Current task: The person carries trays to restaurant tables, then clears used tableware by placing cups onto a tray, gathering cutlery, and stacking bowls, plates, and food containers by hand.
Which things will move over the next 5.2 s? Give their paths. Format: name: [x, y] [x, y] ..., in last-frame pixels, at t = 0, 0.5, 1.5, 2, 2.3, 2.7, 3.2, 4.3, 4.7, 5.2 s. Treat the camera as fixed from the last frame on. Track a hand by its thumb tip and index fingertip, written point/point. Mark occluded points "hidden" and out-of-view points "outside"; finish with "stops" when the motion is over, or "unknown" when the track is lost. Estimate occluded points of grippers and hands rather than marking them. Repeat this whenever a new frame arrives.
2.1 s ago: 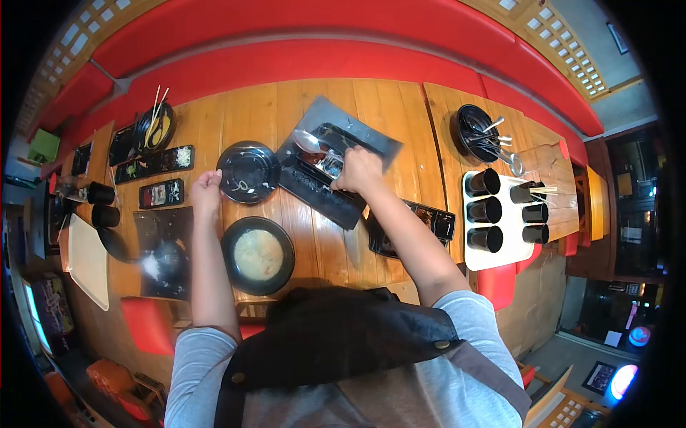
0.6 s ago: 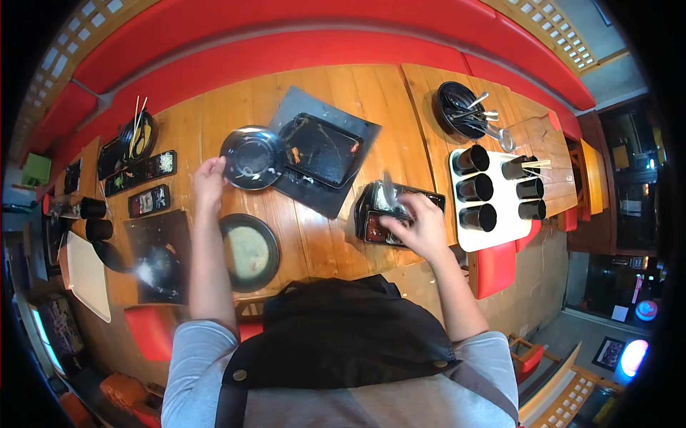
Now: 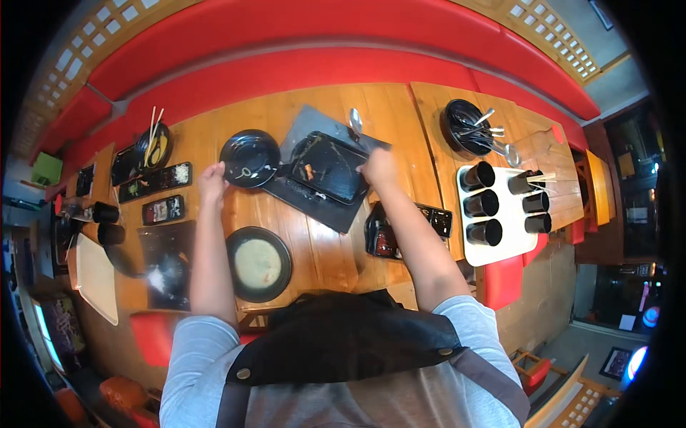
small round black plate: [250, 158] [234, 178] stops
metal spoon: [358, 131] [367, 134] [472, 240] [462, 224] [462, 216] [464, 212] [439, 170] [430, 158] [350, 164] [242, 180]
three-section dish with red sauce and cabbage: [394, 245] [394, 245] [394, 245] [394, 245] [394, 245] [399, 253] [368, 216] [311, 168] stops
three-section dish with onion and brown sauces: [427, 217] [427, 217] [427, 217] [427, 217] [427, 217] [419, 220] [378, 172] [322, 142] stops
rectangular black plate: [328, 166] [334, 171] [309, 173] [316, 167] [308, 171] stops
rectangular black plate: [394, 230] [394, 230] [394, 230] [394, 230] [399, 233] [404, 238] [371, 197] [309, 164] stops
crumpled white napkin: [156, 278] [156, 278] [156, 278] [156, 278] [156, 278] [156, 278] [156, 278] [156, 278] [151, 279] [149, 310]
metal fork: hidden hidden hidden hidden hidden hidden hidden [148, 280] [148, 280] [132, 277]
left hand: [221, 163]/[225, 166] [211, 179]/[208, 183] [262, 163]/[280, 165] [288, 153]/[278, 154] [363, 208]/[365, 223] [372, 202]/[388, 213] [317, 146]/[339, 167] [164, 220]/[161, 214] [149, 280]/[146, 277] [149, 316]/[147, 315]
right hand: [363, 169]/[374, 163] [368, 165]/[378, 163] [462, 250]/[458, 252] [449, 236]/[441, 233] [452, 228]/[442, 221] [454, 225]/[442, 219] [426, 183]/[412, 178] [403, 172]/[401, 164] [163, 258]/[167, 253] [143, 280]/[145, 274]

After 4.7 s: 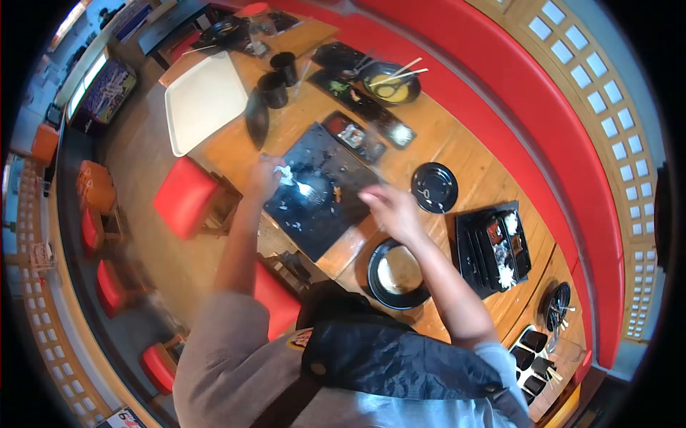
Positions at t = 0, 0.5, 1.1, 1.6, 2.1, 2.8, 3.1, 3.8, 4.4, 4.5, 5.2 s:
metal spoon: [533, 286] [494, 231] [414, 147] [543, 288] outside outside [581, 330] [576, 324] hidden hidden hidden
crumpled white napkin: [284, 174] [250, 194] [304, 178] [363, 146] [557, 385] hidden hidden hidden hidden hidden hidden
metal fork: [297, 184] [263, 149] [373, 168] [504, 265] outside [533, 410] [567, 323] [571, 313] hidden hidden hidden
left hand: [281, 173]/[282, 168] [245, 200]/[244, 198] [302, 182]/[299, 172] [363, 156]/[363, 146] [557, 383]/[562, 381] [565, 368]/[567, 364] [498, 352]/[502, 344] [461, 346]/[459, 341] [421, 345]/[420, 340] [401, 344]/[400, 340] [306, 244]/[302, 229]
right hand: [367, 198]/[368, 195] [269, 163]/[276, 160] [389, 164]/[389, 160] [526, 285]/[528, 284] outside [529, 426]/[529, 425] [576, 325]/[576, 326] [577, 322]/[577, 322] [573, 315]/[572, 314] [569, 311]/[569, 311] [504, 247]/[502, 238]

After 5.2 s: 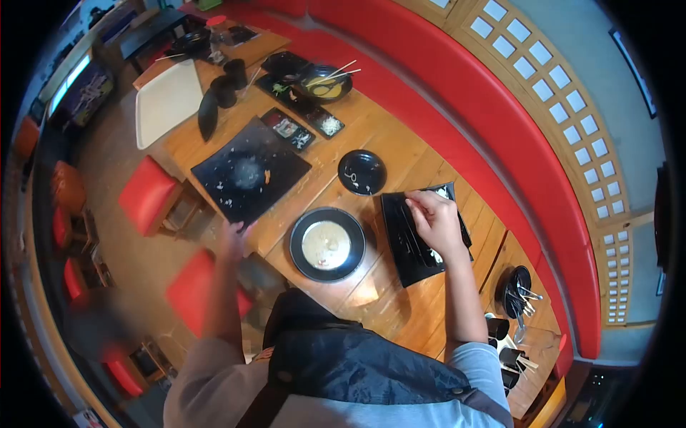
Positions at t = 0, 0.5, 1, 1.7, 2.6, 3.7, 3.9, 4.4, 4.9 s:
large square black plate with sauce smears: [251, 173] [250, 158] [432, 341] [438, 329] [374, 299] [354, 268] [371, 287] [414, 337] [428, 322]
left hand: [240, 222]/[238, 210] [188, 227]/[192, 201] [367, 357]/[375, 337] [391, 345]/[401, 329] [314, 339]/[326, 319] [292, 321]/[309, 322] [293, 329]/[313, 324] [359, 343]/[370, 331] [398, 281]/[395, 278]
right hand: [416, 204]/[414, 195] [447, 250]/[443, 245] [455, 374]/[462, 357] [448, 362]/[458, 350] [424, 331]/[430, 309] [413, 243]/[416, 226] [440, 304]/[447, 274] [422, 377]/[438, 364] [453, 350]/[459, 344]

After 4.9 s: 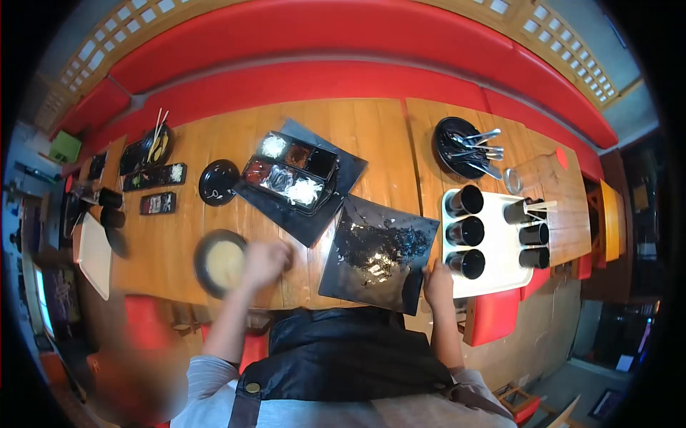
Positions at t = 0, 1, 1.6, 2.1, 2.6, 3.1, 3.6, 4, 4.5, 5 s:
three-section dish with red sauce and cabbage: [282, 181] [275, 173] [351, 245] [373, 265] [377, 264] [378, 268] stops
three-section dish with onion and brown sauces: [298, 155] [289, 143] [363, 208] [382, 233] [384, 233] [385, 236] [385, 240] stops
rectangular black plate: [290, 172] [282, 163] [357, 231] [376, 253] [379, 255] stops
large square black plate: [300, 182] [292, 171] [362, 232] [374, 249] [374, 252] [374, 251] [378, 253] stops
large square black plate with sauce smears: [379, 254] [365, 253] [365, 253] hidden hidden hidden hidden hidden [362, 300] [379, 264]
left hand: [282, 253]/[283, 250] [225, 171]/[230, 181] [280, 250]/[291, 261] [312, 276]/[318, 279] [318, 285]/[316, 284] [321, 285]/[324, 288] [332, 227]/[342, 224] [306, 235]/[338, 227] [328, 221]/[354, 212] [327, 245]/[330, 232]
right hand: [424, 263]/[428, 253] [347, 136]/[349, 151] [420, 193]/[422, 207] [418, 216]/[423, 218] [419, 217]/[422, 213] [425, 218]/[430, 216] [449, 280]/[446, 277] [451, 274]/[427, 255] [450, 285]/[432, 265] [444, 271]/[440, 254]

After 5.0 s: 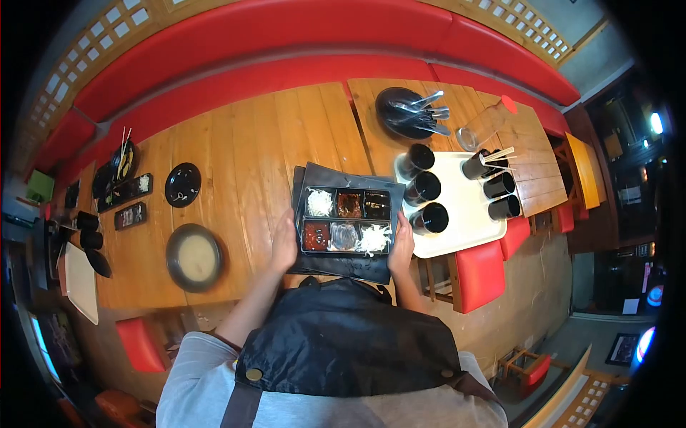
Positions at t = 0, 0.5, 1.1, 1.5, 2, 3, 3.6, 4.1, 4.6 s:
three-section dish with red sauce and cabbage: [344, 236] [343, 239] [362, 242] [500, 266] [505, 265] [494, 241] [490, 226] [503, 222] [506, 217]
three-section dish with onion and brown sauces: [348, 204] [343, 205] [361, 195] [490, 221] [493, 237] [482, 216] [476, 202] [490, 199] [491, 194]
rectangular black plate: [345, 223] [342, 224] [358, 221] [493, 247] [499, 254] [488, 230] [484, 216] [497, 213] [500, 208]
large square black plate: [346, 223] [342, 225] [348, 222] [464, 249] [479, 251] [465, 231] [462, 221] [471, 219] [469, 213]
large square black plate with sauce smears: [341, 230] [344, 231] [370, 226] [507, 256] [506, 252] [494, 234] [490, 221] [503, 219] [504, 212]
left hand: [287, 219]/[290, 209] [285, 201]/[306, 206] [275, 176]/[305, 192] [432, 218]/[441, 229] [453, 250]/[459, 242] [442, 230]/[445, 223] [443, 219]/[444, 212] [455, 258]/[450, 255] [461, 257]/[454, 243]
right hand: [408, 225]/[401, 211] [396, 222]/[380, 225] [424, 224]/[401, 222] [527, 239]/[502, 239] [521, 238]/[505, 238] [507, 217]/[493, 217] [499, 210]/[485, 214] [522, 172]/[521, 169] [486, 165]/[478, 148]

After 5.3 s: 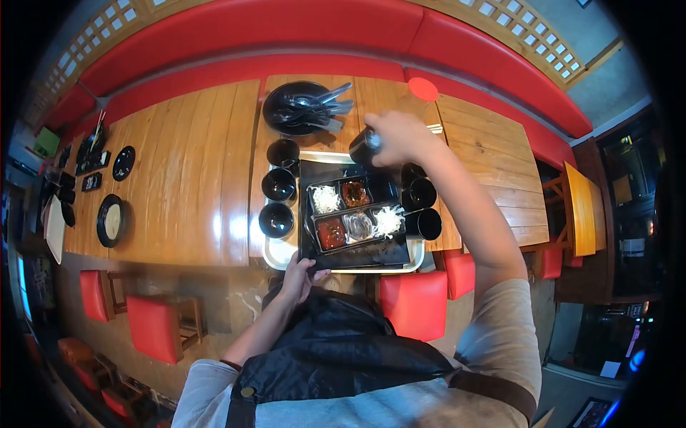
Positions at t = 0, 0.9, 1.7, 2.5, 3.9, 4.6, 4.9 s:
small round black plate: [123, 163] [123, 163] [123, 163] [123, 163] [125, 162] [124, 145] [173, 104]
rectangular black plate: [354, 212] [343, 202] hidden hidden hidden hidden hidden
crumpled white napkin: [373, 140] hidden hidden hidden hidden hidden [184, 226]
black cup holding chopsticks: [366, 147] [307, 156] [255, 226] [249, 216] stops
black bowl holding cutlery: [298, 108] [298, 108] [298, 108] [298, 108] [165, 158] [123, 182] [99, 193]
left hand: [313, 262]/[311, 247] [278, 237]/[253, 219] [276, 240]/[248, 207] [82, 221]/[100, 223] [115, 155]/[117, 149] [110, 136]/[110, 137] [147, 99]/[151, 99]
right hand: [380, 158]/[375, 126] [326, 164]/[301, 133] [263, 228]/[213, 201] [111, 197]/[122, 200] [182, 185]/[184, 184] [143, 214]/[152, 224] [150, 241]/[158, 237]

